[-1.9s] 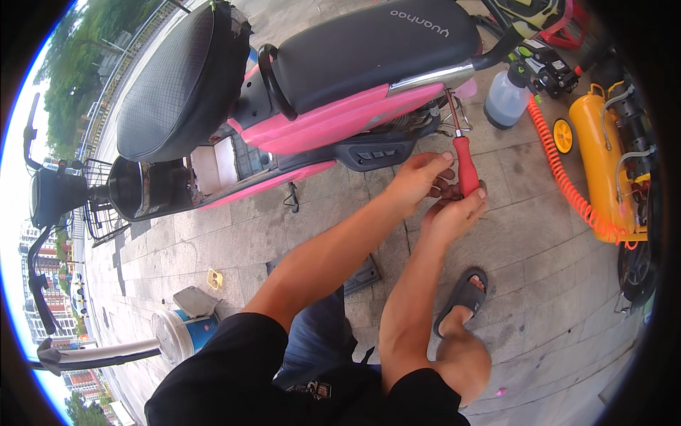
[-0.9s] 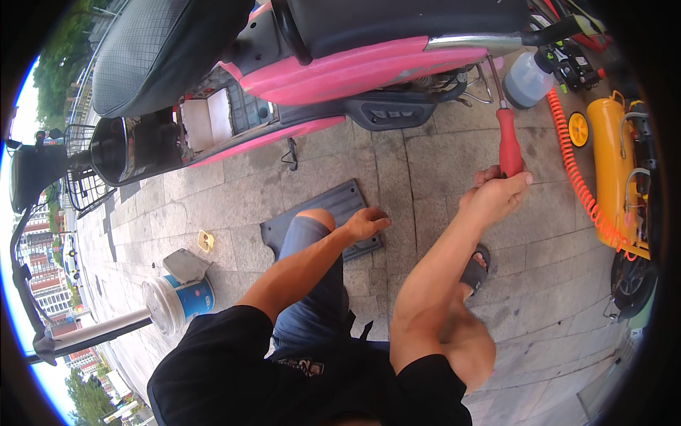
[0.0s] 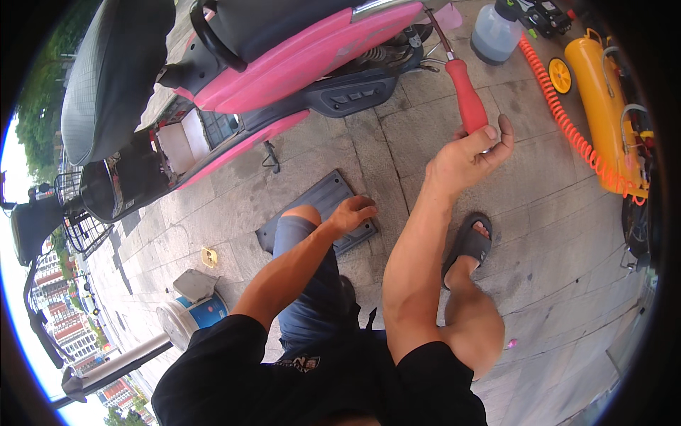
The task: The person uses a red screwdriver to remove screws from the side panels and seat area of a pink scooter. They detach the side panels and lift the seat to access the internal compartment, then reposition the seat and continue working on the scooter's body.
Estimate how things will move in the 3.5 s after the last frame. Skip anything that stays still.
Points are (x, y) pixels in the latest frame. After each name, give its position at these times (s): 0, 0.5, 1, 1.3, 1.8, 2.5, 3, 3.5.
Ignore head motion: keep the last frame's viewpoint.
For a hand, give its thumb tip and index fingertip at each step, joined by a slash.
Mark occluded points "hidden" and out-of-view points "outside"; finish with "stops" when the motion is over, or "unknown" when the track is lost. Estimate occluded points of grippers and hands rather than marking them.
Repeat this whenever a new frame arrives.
red-handled screwdriver: (462, 82) (481, 115) (483, 92) (480, 88) (465, 89) (482, 94) (466, 89) (454, 85)
left hand: (374, 209)/(374, 204) (200, 53)/(208, 61) (184, 31)/(185, 41) (178, 23)/(179, 37) (172, 27)/(176, 39) (178, 26)/(177, 39) stops
right hand: (496, 124)/(497, 119) (511, 109)/(513, 105) (490, 114)/(493, 101) (492, 113)/(495, 105) (475, 111)/(466, 100) (476, 111)/(498, 103) (463, 114)/(473, 105) (457, 116)/(462, 107)

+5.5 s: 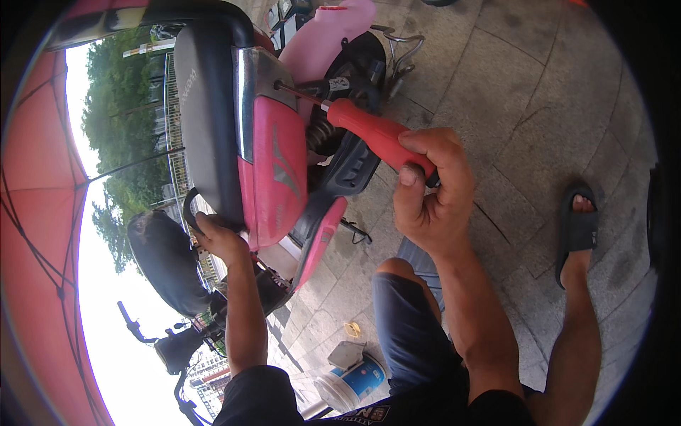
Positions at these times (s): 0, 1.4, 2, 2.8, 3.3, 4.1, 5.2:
red-handled screwdriver: (359, 121) (361, 127) (366, 124) (358, 138) (383, 127) (403, 123) (394, 132)
left hand: (198, 214)/(208, 216) (196, 213)/(211, 217) (198, 212)/(211, 216) (192, 211)/(205, 219) (188, 216)/(201, 221) (184, 221)/(191, 212) (186, 217)/(195, 220)
right hand: (402, 155)/(419, 118) (414, 148)/(411, 121) (425, 131)/(393, 124) (391, 187)/(392, 150) (390, 165)/(403, 126) (386, 162)/(421, 111) (381, 178)/(416, 111)

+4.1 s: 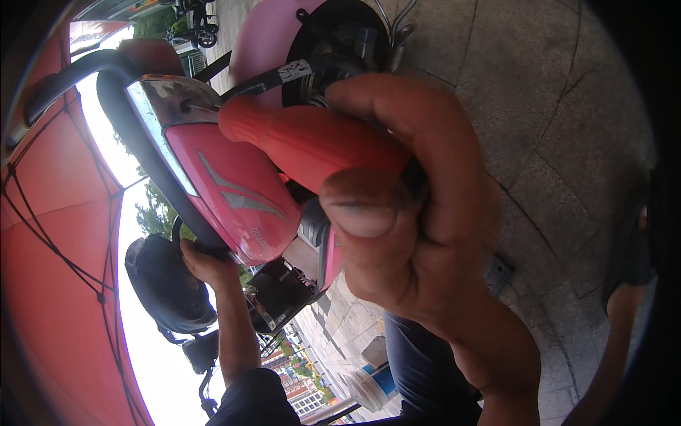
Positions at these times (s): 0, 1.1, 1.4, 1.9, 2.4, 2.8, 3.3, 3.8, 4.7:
red-handled screwdriver: (293, 138) (293, 156) (269, 188) (293, 167) (278, 154) (273, 159) (280, 165) (475, 149) (318, 148)
left hand: (183, 240)/(191, 229) (182, 237)/(193, 238) (182, 237)/(195, 240) (182, 235)/(196, 242) (184, 237)/(194, 240) (184, 235)/(195, 239) (184, 235)/(195, 241) (184, 237)/(189, 222) (200, 235)/(215, 239)
right hand: (285, 215)/(318, 103) (290, 238)/(335, 99) (282, 256)/(295, 144) (290, 248)/(323, 131) (303, 228)/(341, 146) (302, 237)/(295, 168) (327, 234)/(301, 210) (531, 256)/(528, 100) (236, 104)/(248, 85)

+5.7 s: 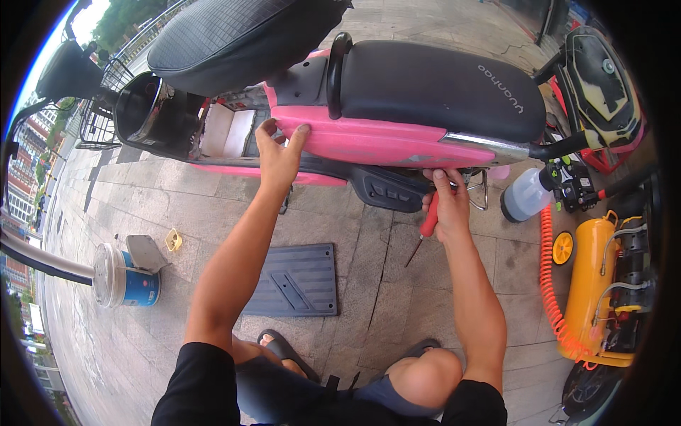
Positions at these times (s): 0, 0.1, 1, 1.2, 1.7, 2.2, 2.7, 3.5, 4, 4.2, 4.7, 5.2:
red-handled screwdriver: (429, 225) (441, 233) (543, 195) (544, 199) (548, 199) (552, 199) (557, 199) (554, 202) (559, 205) (556, 207) hidden hidden
left hand: (300, 128)/(273, 121) (314, 127)/(279, 114) (302, 109)/(262, 94) (229, 88)/(228, 71) (266, 188)/(256, 167) (328, 335)/(340, 323) (327, 350)/(342, 334) (326, 355)/(345, 340) (331, 354)/(347, 336) (331, 357)/(348, 338) (335, 354)/(348, 336) (331, 318)/(335, 301)
right hand: (437, 171)/(437, 166) (447, 177)/(451, 169) (523, 121)/(543, 102) (525, 123)/(545, 102) (519, 132)/(536, 96) (543, 119)/(552, 107) (548, 120)/(555, 109) (547, 121)/(555, 108) (552, 129)/(561, 117) (550, 129)/(559, 115) (522, 121)/(533, 102) (508, 127)/(520, 98)

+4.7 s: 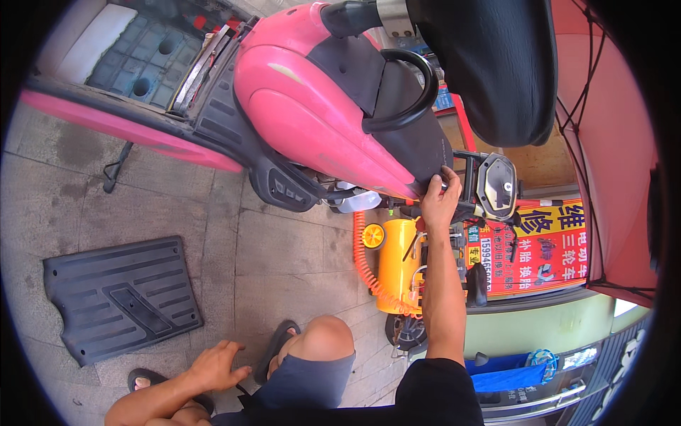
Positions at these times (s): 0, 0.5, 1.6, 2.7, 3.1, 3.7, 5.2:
red-handled screwdriver: hidden hidden (287, 299) (417, 350) (465, 284) (497, 152) (478, 103)
left hand: (249, 371)/(240, 347) (231, 338)/(215, 314) (174, 287)/(154, 255) (473, 279)/(454, 267) (509, 172)/(505, 150) (500, 163)/(487, 165) (478, 114)/(477, 118)
right hand: (435, 177)/(445, 168) (430, 181)/(448, 168) (281, 301)/(289, 290) (431, 352)/(421, 355) (475, 294)/(464, 295) (509, 176)/(499, 162) (445, 118)/(443, 118)

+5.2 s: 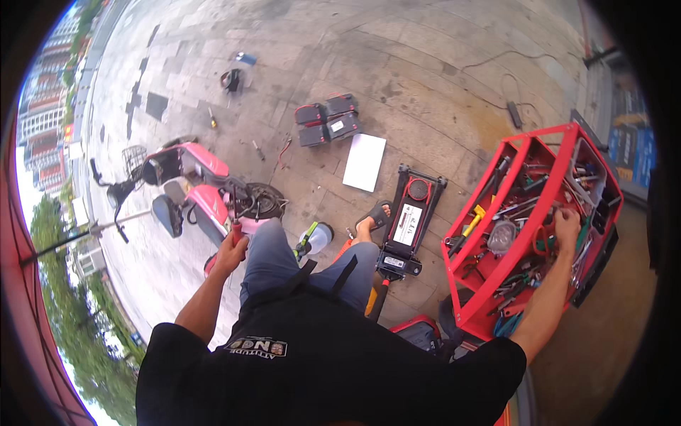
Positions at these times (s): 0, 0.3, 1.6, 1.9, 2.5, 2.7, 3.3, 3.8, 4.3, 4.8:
red-handled screwdriver: (235, 227) (229, 249) (249, 194) (253, 178) (193, 128) (197, 126) (230, 133) (245, 138) (225, 143) (225, 143)
small dark bottle with nozzle: hidden hidden (318, 87) (281, 66) (203, 45) (187, 71) (192, 113) (197, 171) stops
left hand: (247, 238)/(245, 240) (240, 259)/(239, 262) (252, 194)/(259, 191) (256, 177)/(257, 171) (196, 121)/(194, 112) (201, 119)/(196, 111) (231, 125)/(232, 121) (244, 129)/(251, 130) (209, 190)/(199, 205) (210, 189)/(199, 204)
right hand: (553, 210)/(558, 208) (558, 209)/(561, 205) (319, 91)/(320, 78) (279, 73)/(284, 61) (203, 49)/(202, 43) (187, 73)/(184, 71) (193, 112)/(191, 115) (199, 169)/(194, 174) stops

